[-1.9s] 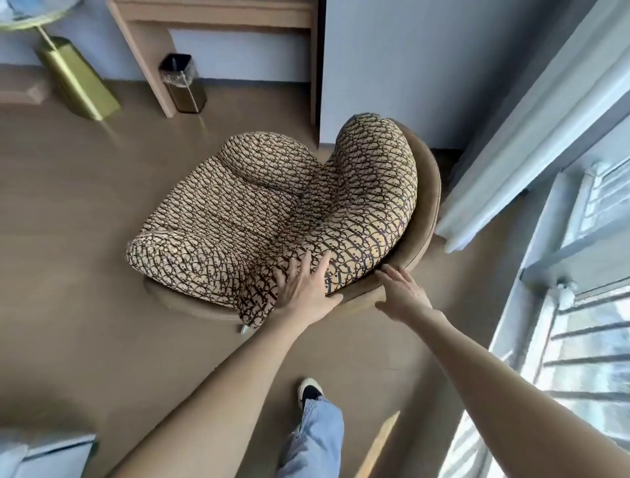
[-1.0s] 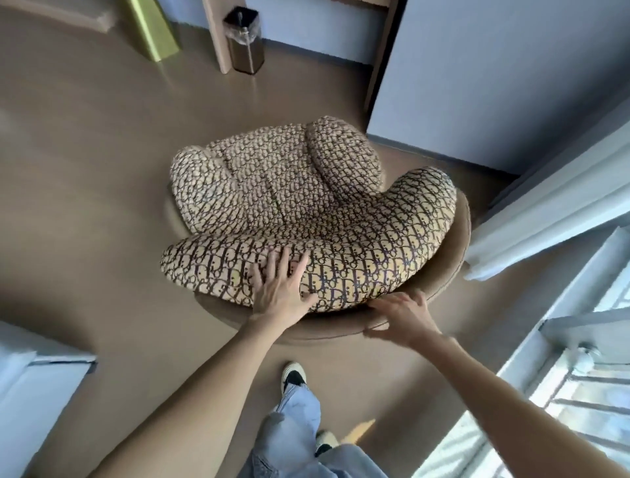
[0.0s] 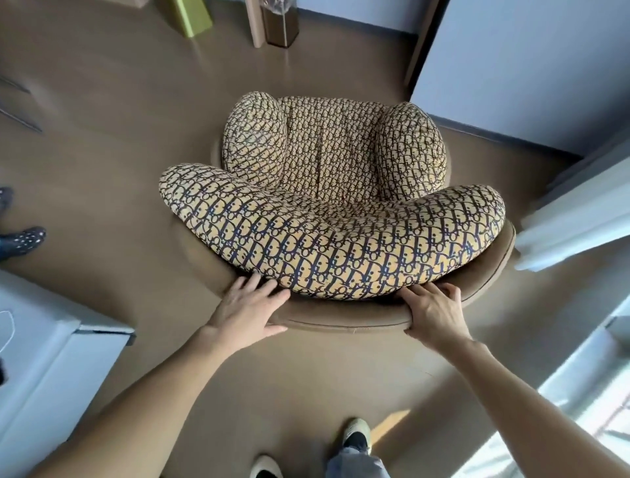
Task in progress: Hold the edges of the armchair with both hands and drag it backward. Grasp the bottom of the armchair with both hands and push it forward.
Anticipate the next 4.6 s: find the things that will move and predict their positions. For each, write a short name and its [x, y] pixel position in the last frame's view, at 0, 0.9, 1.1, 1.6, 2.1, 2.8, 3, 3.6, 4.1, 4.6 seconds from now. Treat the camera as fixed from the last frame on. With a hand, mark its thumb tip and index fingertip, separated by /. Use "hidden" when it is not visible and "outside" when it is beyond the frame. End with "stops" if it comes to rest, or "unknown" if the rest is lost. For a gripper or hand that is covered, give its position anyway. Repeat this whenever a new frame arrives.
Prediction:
patterned armchair: [335, 212] [337, 171] [340, 154] [338, 117] [334, 83] [334, 61] [335, 60] [341, 68] stops
left hand: [286, 328]/[283, 293] [301, 262]/[300, 234] [312, 233]/[307, 207] [319, 168]/[310, 143] [315, 107]/[306, 86] [307, 72]/[299, 53] [307, 72]/[300, 51] [279, 70]/[288, 41] [190, 11]/[194, 5] outside
right hand: [407, 333]/[402, 305] [421, 247]/[411, 226] [423, 220]/[414, 199] [415, 157]/[407, 140] [398, 105]/[393, 87] [382, 77]/[380, 60] [381, 79]/[379, 61] [318, 57]/[316, 37] outside [210, 3]/[222, 0]

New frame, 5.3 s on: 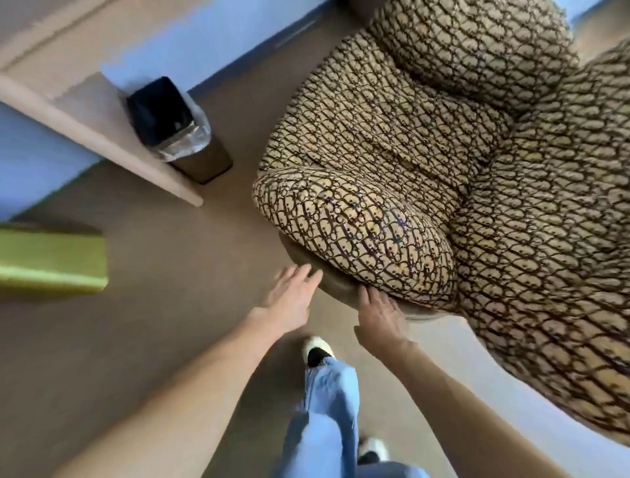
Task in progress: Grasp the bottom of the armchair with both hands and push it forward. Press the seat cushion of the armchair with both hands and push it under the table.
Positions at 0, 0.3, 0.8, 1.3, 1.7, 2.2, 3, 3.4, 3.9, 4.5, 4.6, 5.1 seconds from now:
patterned armchair: [472, 202] [457, 196] [436, 208] [428, 197] [399, 196] [393, 206] [440, 208] stops
left hand: [303, 304]/[319, 268] [294, 287]/[319, 254] [295, 251]/[300, 236] [275, 208]/[285, 193] [241, 203]/[255, 191] [226, 202]/[248, 192] [204, 206]/[248, 169] unknown
right hand: [362, 324]/[364, 287] [338, 308]/[353, 285] [328, 278]/[332, 267] [296, 230]/[301, 222] [258, 227]/[266, 218] [243, 236]/[249, 226] [211, 295]/[233, 236] unknown

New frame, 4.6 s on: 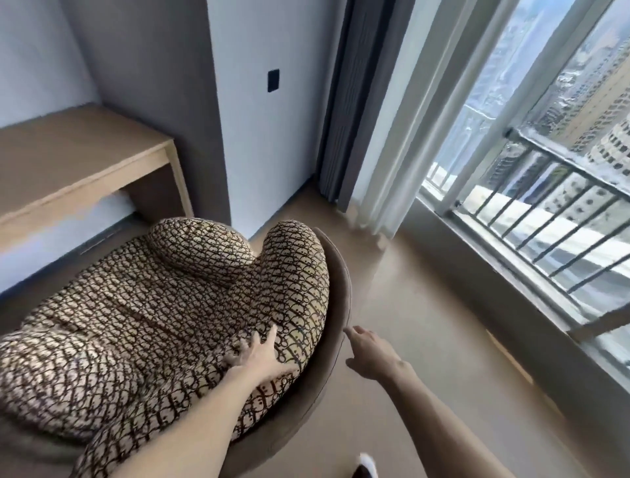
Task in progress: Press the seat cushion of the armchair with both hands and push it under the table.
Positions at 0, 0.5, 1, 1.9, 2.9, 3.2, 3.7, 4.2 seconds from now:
patterned armchair: [192, 340] [192, 340] [217, 339] [208, 330] [161, 309] [150, 303] [151, 301] [151, 297]
left hand: [300, 367]/[271, 324] [301, 349]/[270, 331] [291, 381]/[257, 372] [266, 377]/[238, 362] [202, 337]/[176, 324] [191, 328]/[164, 316] [195, 326]/[166, 314] [221, 331]/[192, 321]
right hand: [354, 359]/[349, 335] [317, 295]/[302, 279] [322, 338]/[305, 306] [304, 328]/[285, 303] [246, 295]/[231, 274] [234, 288]/[220, 267] [236, 287]/[221, 266] [250, 292]/[238, 268]

